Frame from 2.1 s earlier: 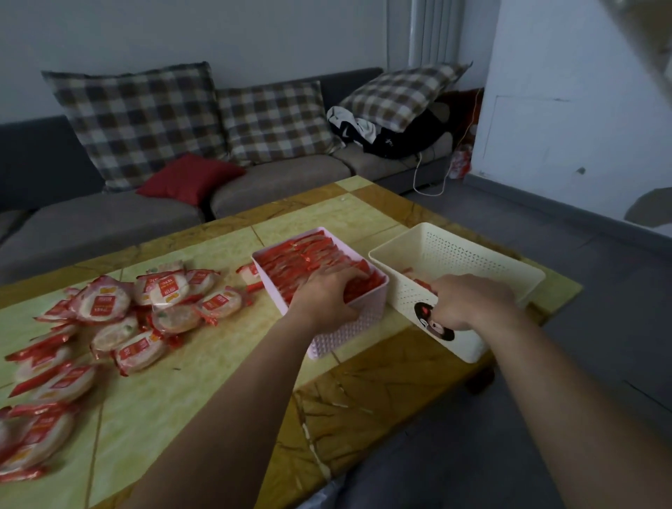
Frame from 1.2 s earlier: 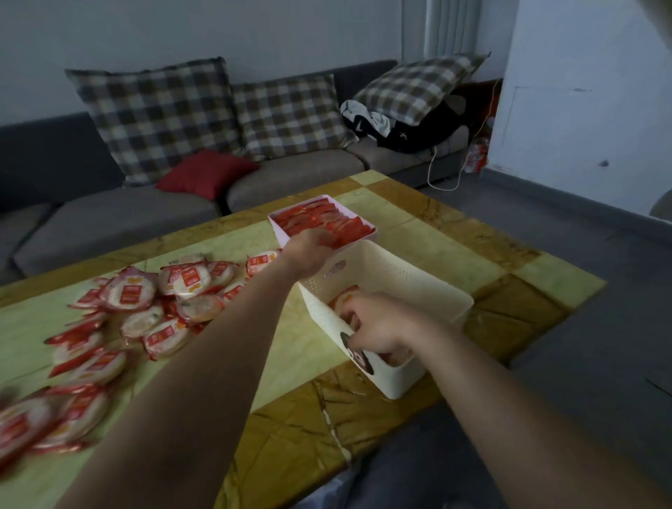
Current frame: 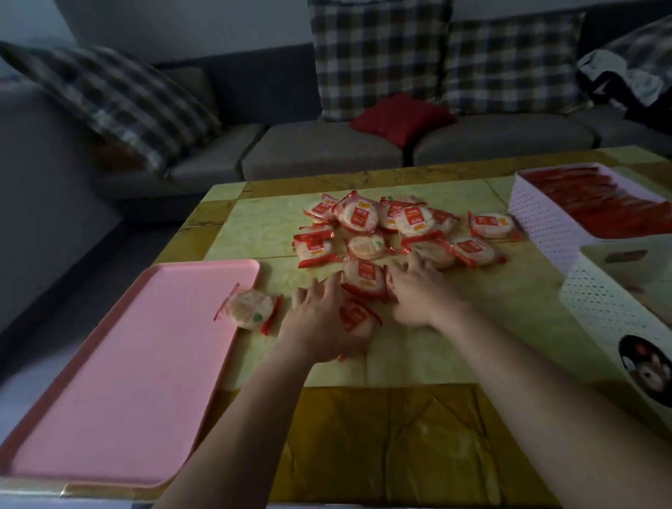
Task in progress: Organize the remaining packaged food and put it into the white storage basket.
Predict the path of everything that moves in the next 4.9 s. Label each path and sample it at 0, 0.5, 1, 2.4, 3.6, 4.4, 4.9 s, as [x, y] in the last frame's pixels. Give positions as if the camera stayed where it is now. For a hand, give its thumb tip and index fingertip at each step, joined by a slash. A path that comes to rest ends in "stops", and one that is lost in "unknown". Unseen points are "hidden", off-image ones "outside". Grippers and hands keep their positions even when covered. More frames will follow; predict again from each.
red-labelled rice cracker packet: [355, 318] [358, 318] [305, 282] [420, 255] hidden hidden hidden
red-labelled rice cracker packet: [364, 276] [364, 276] [338, 275] [490, 241] hidden hidden hidden
red-labelled rice cracker packet: [356, 299] [410, 299] [375, 289] [494, 287] hidden hidden hidden
red-labelled rice cracker packet: hidden hidden hidden hidden [619, 349] [576, 298] [578, 303]
left hand: [373, 328]/[338, 275] [368, 325]/[347, 308] [318, 280]/[295, 287] [429, 250]/[423, 245] [607, 372]/[601, 367] [568, 290]/[563, 266] [570, 299]/[568, 274]
right hand: [400, 310]/[394, 271] [386, 313]/[413, 279] [348, 271]/[362, 277] [490, 228]/[491, 231] [620, 330]/[619, 318] [604, 355]/[582, 332] [613, 387]/[597, 375]

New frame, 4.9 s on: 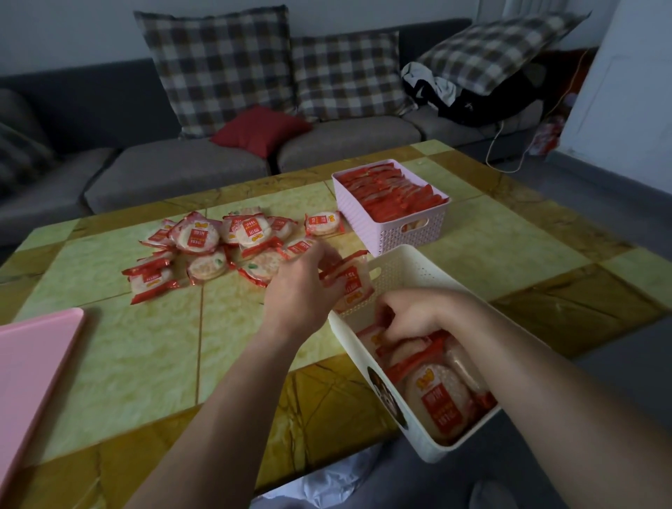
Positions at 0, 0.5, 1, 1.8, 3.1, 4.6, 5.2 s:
red-labelled rice cracker packet: [350, 281] [358, 304] [360, 306] [358, 310] [353, 296] [361, 288] [365, 286]
red-labelled rice cracker packet: [469, 367] [469, 367] [469, 367] [469, 367] [469, 367] [397, 331] [380, 341]
left hand: [344, 279]/[339, 259] [344, 297]/[338, 281] [362, 297]/[350, 271] [375, 286]/[354, 269] [367, 317]/[356, 262] [367, 317]/[356, 263] [373, 327]/[361, 263]
right hand: [387, 340]/[382, 333] [379, 290]/[373, 286] [401, 308]/[389, 282] [376, 314]/[375, 288] [391, 305]/[378, 295] [400, 323]/[386, 299] [409, 342]/[413, 330]

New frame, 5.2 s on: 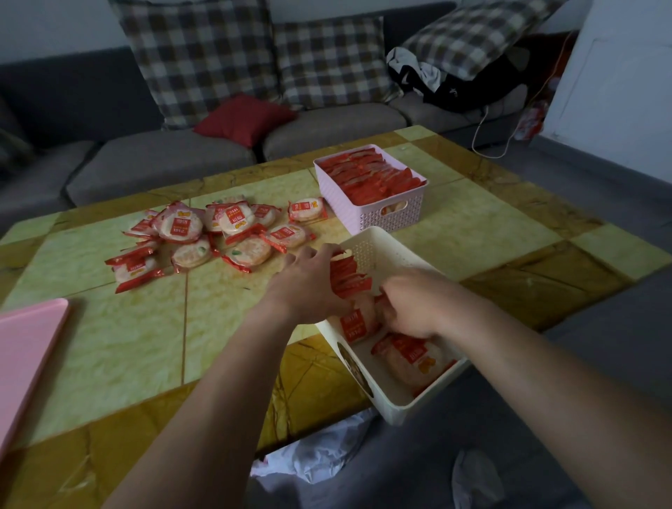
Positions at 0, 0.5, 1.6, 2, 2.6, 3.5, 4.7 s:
round rice cracker packet with green dot: [249, 251] [249, 251] [249, 251] [249, 251] [249, 251] [255, 256] [196, 188]
red-labelled rice cracker packet: [287, 236] [287, 236] [287, 236] [287, 236] [287, 236] [291, 242] [233, 209]
red-labelled rice cracker packet: [235, 217] [235, 217] [235, 217] [235, 217] [235, 217] [235, 217] [215, 168]
red-labelled rice cracker packet: [414, 359] [414, 359] [394, 362] [366, 322] [358, 350] hidden hidden
left hand: [351, 305]/[339, 244] [351, 306]/[340, 245] [353, 317]/[343, 242] [348, 314]/[343, 246] [355, 300]/[325, 237] [257, 261]/[232, 233] [203, 173]/[200, 185]
right hand: [385, 318]/[389, 307] [418, 339]/[385, 296] [414, 366]/[405, 344] [384, 330]/[377, 305] [363, 311]/[382, 270] [290, 249]/[260, 223] [214, 172]/[218, 180]

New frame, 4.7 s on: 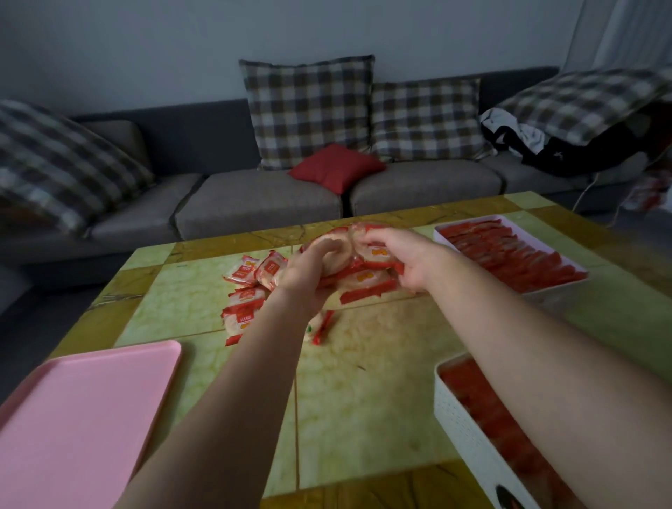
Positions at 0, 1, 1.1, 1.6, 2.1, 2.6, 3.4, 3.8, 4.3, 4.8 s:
round rice cracker packet with green dot: [333, 255] [610, 493] [610, 493] [585, 465] [624, 457] [634, 493] [564, 421] [561, 426] [593, 463] outside
red-labelled rice cracker packet: [368, 281] outside outside outside outside outside outside outside outside hidden
red-labelled rice cracker packet: [373, 245] outside outside stops
left hand: [344, 241]/[330, 248] [603, 421]/[541, 361] [579, 417]/[539, 377] [563, 466]/[542, 377] [574, 428]/[560, 357] [562, 443]/[576, 427] [526, 393]/[502, 367] [523, 395]/[502, 370] [540, 439]/[525, 394] outside/[594, 458]
right hand: [354, 240]/[354, 247] [657, 409]/[663, 369] outside/[670, 349] [612, 470]/[571, 381] [635, 411]/[592, 380] [592, 474]/[588, 408] outside/[611, 508] outside/[638, 501] outside [612, 490]/[616, 484]

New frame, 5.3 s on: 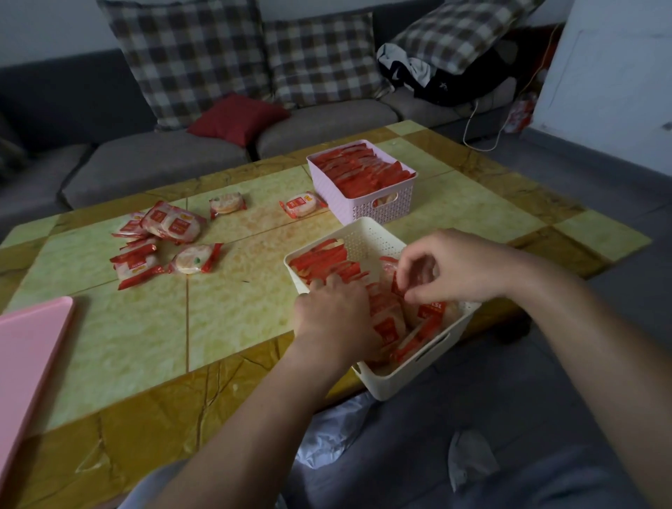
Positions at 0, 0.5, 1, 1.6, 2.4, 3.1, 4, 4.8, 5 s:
red-labelled rice cracker packet: [300, 205] [300, 205] [300, 205] [300, 205] [300, 205] [300, 205] [300, 205] [296, 207] [286, 210]
round rice cracker packet with green dot: [195, 259] [195, 259] [195, 259] [195, 259] [195, 259] [195, 259] [195, 259] [217, 260] [199, 264]
red-labelled rice cracker packet: [418, 336] [406, 323] [383, 343] [383, 342] hidden hidden hidden hidden hidden
left hand: [374, 326]/[354, 294] [366, 322]/[350, 300] [375, 322]/[363, 305] [374, 324]/[355, 316] [361, 308]/[351, 312] [359, 259]/[344, 233] [315, 243]/[302, 231] [214, 262]/[229, 237] [212, 267]/[200, 255]
right hand: [404, 300]/[397, 292] [405, 297]/[398, 301] [372, 321]/[384, 316] [425, 298]/[423, 284] [390, 338]/[386, 339] [374, 265]/[378, 258] [341, 218]/[326, 222] [303, 214]/[297, 205] [283, 213]/[283, 204]

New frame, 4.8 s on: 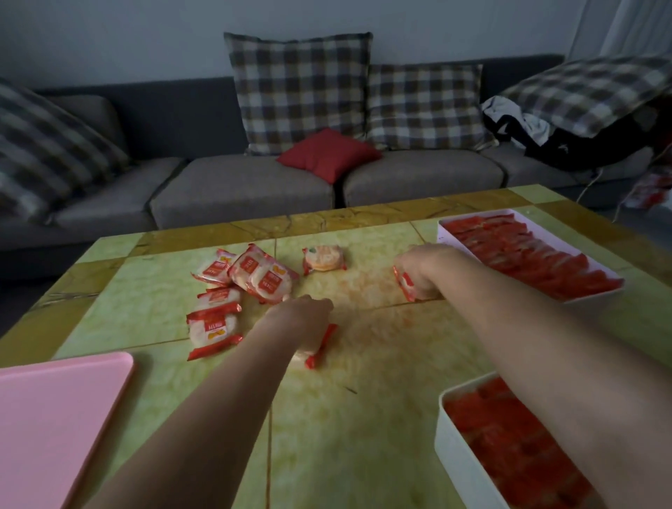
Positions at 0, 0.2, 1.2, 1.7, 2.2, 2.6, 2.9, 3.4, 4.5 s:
red-labelled rice cracker packet: [413, 281] [403, 286] [308, 308] [268, 333] [276, 337] [279, 285] [282, 292] [534, 345] outside
round rice cracker packet with green dot: [313, 344] [293, 350] [222, 358] [204, 375] [223, 371] [231, 296] [228, 309] [434, 389] outside
red-labelled rice cracker packet: [213, 331] [213, 331] [218, 312] [192, 341] [199, 339] [205, 283] [214, 283] [391, 290] [573, 468]
red-labelled rice cracker packet: [262, 276] [262, 276] [286, 297] [261, 306] [273, 306] [275, 254] [272, 257] [531, 256] outside
left hand: [307, 343]/[326, 307] [307, 355]/[290, 329] [233, 334]/[190, 297] [212, 349]/[205, 356] [231, 341]/[221, 339] [229, 277]/[236, 282] [225, 288]/[239, 292] [420, 321]/[442, 327] outside/[483, 380]
right hand: [424, 295]/[412, 278] [401, 291]/[398, 275] [276, 306]/[290, 280] [244, 303]/[253, 310] [261, 299]/[265, 303] [265, 247]/[275, 259] [254, 253]/[265, 262] [509, 262]/[483, 260] outside

